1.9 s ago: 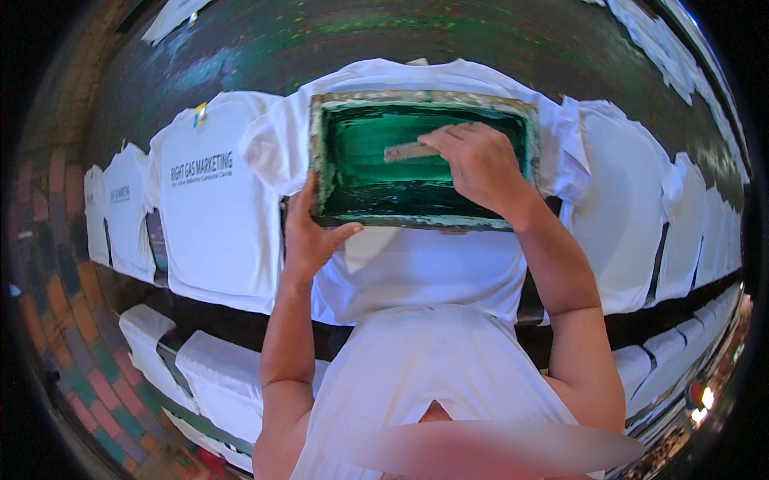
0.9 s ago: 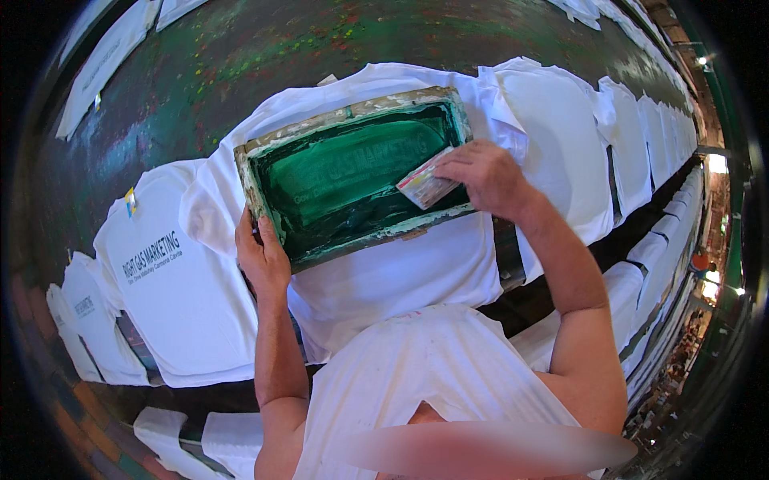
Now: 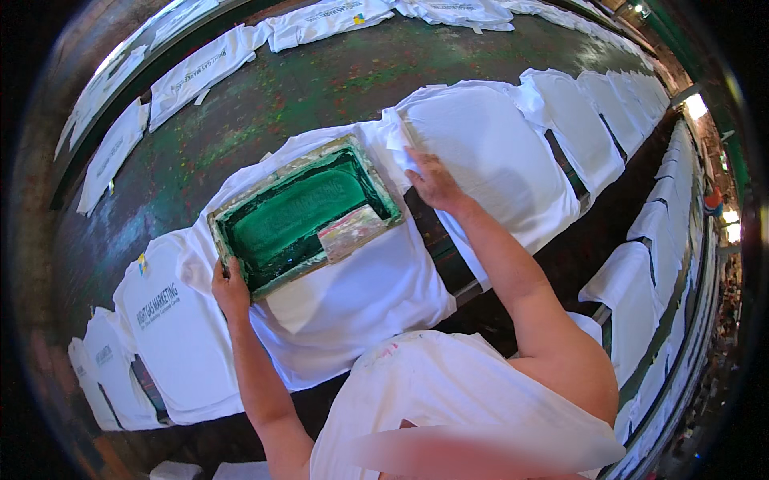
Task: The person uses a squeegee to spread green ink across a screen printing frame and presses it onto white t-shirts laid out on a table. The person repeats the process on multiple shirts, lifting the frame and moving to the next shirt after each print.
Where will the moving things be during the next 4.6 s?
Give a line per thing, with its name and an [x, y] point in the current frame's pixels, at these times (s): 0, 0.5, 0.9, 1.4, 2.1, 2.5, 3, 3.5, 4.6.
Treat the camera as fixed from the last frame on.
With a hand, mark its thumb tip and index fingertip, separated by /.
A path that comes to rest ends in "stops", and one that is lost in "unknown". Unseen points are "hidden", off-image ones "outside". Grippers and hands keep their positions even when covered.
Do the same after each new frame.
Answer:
wooden screen printing frame with green ink: [305, 216] [289, 215] [299, 215] [307, 212] [500, 191] [540, 184] [499, 176] [319, 181] [474, 148]
left hand: [232, 257]/[226, 255] [224, 259]/[219, 263] [233, 258]/[226, 260] [239, 259]/[235, 256] [436, 214]/[420, 206] [504, 202]/[475, 188] [456, 220]/[439, 213] [335, 288]/[312, 296] [430, 180]/[409, 176]
right hand: [407, 172]/[405, 148] [392, 185]/[384, 174] [395, 199]/[387, 182] [407, 181]/[398, 169] [585, 191]/[565, 182] [604, 188]/[587, 180] [567, 155]/[552, 154] [526, 122]/[529, 108] [535, 136]/[527, 129]

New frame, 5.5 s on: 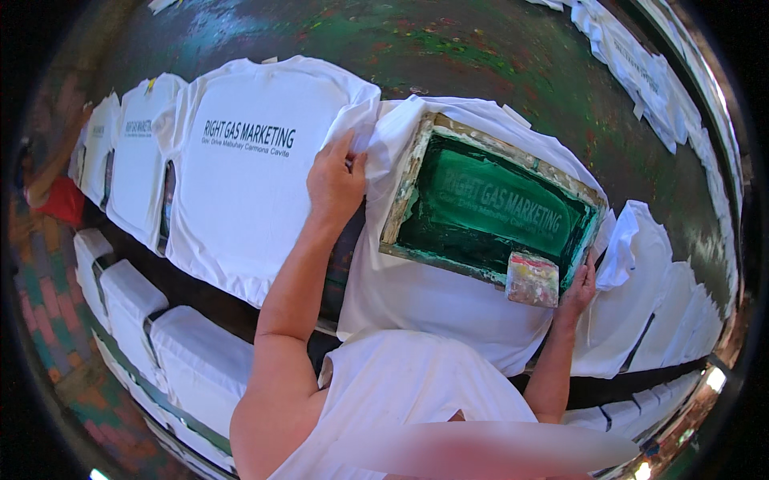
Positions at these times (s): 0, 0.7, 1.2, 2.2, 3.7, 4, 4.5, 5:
wooden screen printing frame with green ink: [493, 206] [506, 196] [494, 199] [495, 198] [491, 205] stops
left hand: [367, 157]/[352, 130] [384, 181]/[375, 152] [403, 175]/[389, 148] [399, 181]/[391, 152] [396, 188]/[386, 158] [397, 185]/[389, 157] [392, 188]/[384, 159] [393, 191]/[387, 162]
right hand: [583, 264]/[586, 249] [588, 255]/[590, 243] [573, 241]/[578, 228] [570, 242]/[575, 230] [568, 253]/[575, 242] stops

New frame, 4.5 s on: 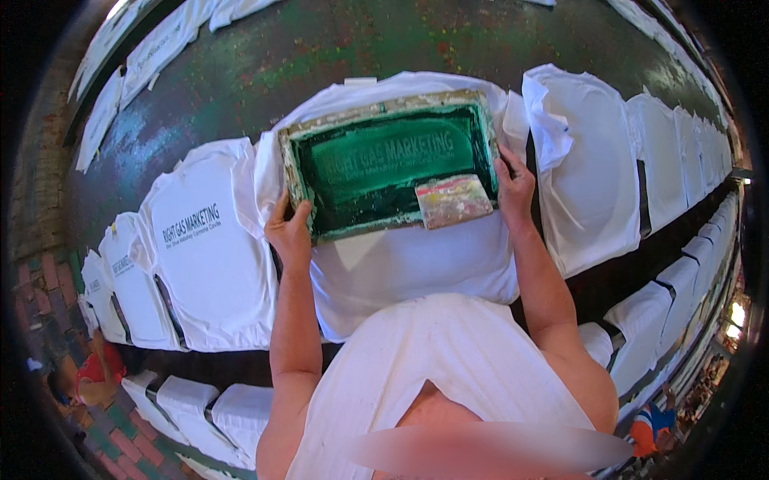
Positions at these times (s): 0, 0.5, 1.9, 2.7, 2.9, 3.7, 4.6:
small paint-stained squeegee: [454, 200] [454, 200] [417, 183] [366, 198] [403, 180] [421, 168] [334, 144]
left hand: [304, 202]/[288, 184] [305, 203]/[290, 185] [313, 189]/[301, 173] [309, 180]/[300, 169] [305, 182]/[294, 169] [343, 237]/[292, 193] [354, 235]/[297, 190]
right hand: [496, 159]/[498, 145] [496, 159]/[499, 146] [446, 184]/[427, 173] [395, 202]/[364, 195] [433, 177]/[406, 171] [450, 164]/[430, 157] [360, 141]/[337, 133]

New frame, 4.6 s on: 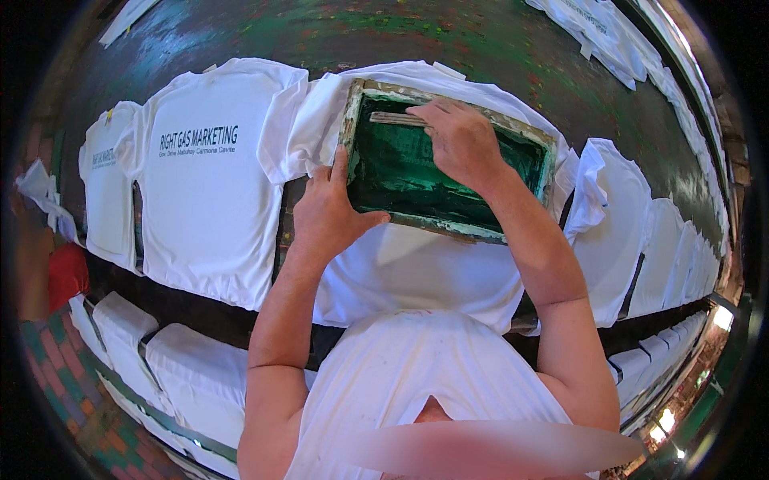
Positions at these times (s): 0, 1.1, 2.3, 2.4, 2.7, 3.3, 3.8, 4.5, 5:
wooden screen printing frame with green ink: [447, 162] [444, 165] [442, 174] [442, 174] [435, 168] [436, 158] [444, 150] [454, 156] [560, 221]
small paint-stained squeegee: [400, 119] [460, 205] [394, 169] [400, 173] [463, 182] [467, 210] [600, 297] stops
left hand: [379, 220]/[338, 148] [371, 217]/[333, 145] [328, 149]/[330, 133] [327, 151]/[330, 134] [323, 149]/[326, 133] [344, 146]/[324, 151] [341, 148]/[329, 141] [337, 148]/[322, 136] [490, 232]/[474, 205]
right hand: [433, 130]/[415, 111] [500, 217]/[486, 200] [429, 148]/[408, 148] [436, 152]/[415, 154] [502, 171]/[486, 175] [493, 238]/[489, 221] [585, 202]/[601, 201] [553, 210]/[537, 186] [619, 254]/[611, 235]

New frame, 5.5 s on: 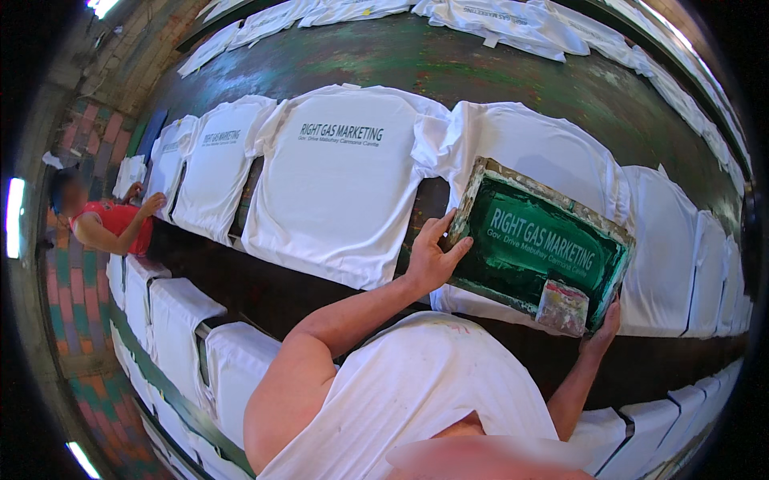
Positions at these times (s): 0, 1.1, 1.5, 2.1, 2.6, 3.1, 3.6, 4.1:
left hand: [469, 242]/[456, 210] [472, 243]/[464, 218] [471, 244]/[463, 221] [439, 199]/[422, 174] [426, 194]/[412, 170] [459, 229]/[453, 205] [475, 233]/[468, 207] [470, 227]/[466, 203]
right hand: [618, 304]/[612, 285] [604, 299]/[604, 284] [601, 297]/[607, 285] [611, 299]/[614, 287] [617, 299]/[620, 286] [616, 297]/[620, 284] [609, 292]/[613, 280] [604, 287]/[608, 276]

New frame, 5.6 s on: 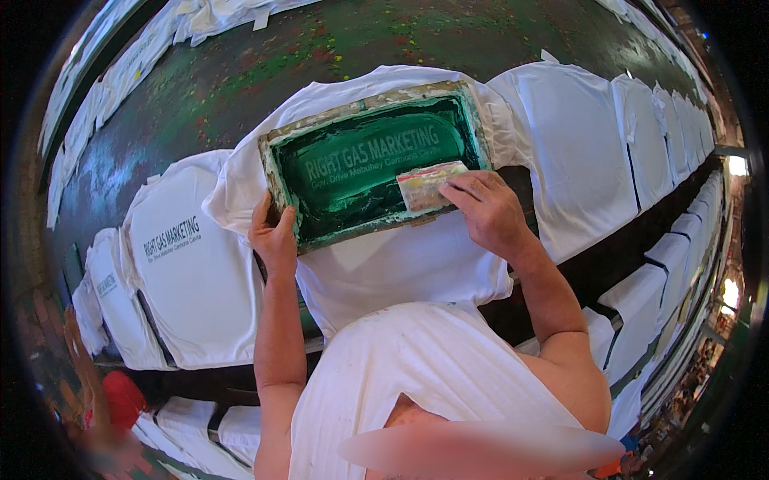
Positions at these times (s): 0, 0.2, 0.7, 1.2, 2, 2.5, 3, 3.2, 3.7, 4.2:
small paint-stained squeegee: [433, 187] [432, 183] [366, 161] [318, 151] [381, 151] [417, 117] [430, 173] [425, 185] [321, 133] [341, 207]
left hand: [289, 208]/[272, 189] [291, 206]/[273, 187] [322, 230]/[268, 199] [335, 242]/[281, 201] [327, 243]/[277, 201] [324, 245]/[273, 202] [322, 238]/[274, 197] [325, 234]/[278, 190] [331, 224]/[280, 183] [322, 232]/[271, 190]
right hand: [462, 204]/[444, 187] [461, 194]/[440, 178] [398, 156]/[376, 147] [352, 154]/[322, 147] [417, 154]/[391, 145] [453, 120]/[428, 110] [462, 177]/[438, 168] [456, 185]/[432, 177] [351, 136]/[325, 129] [369, 195]/[345, 195]

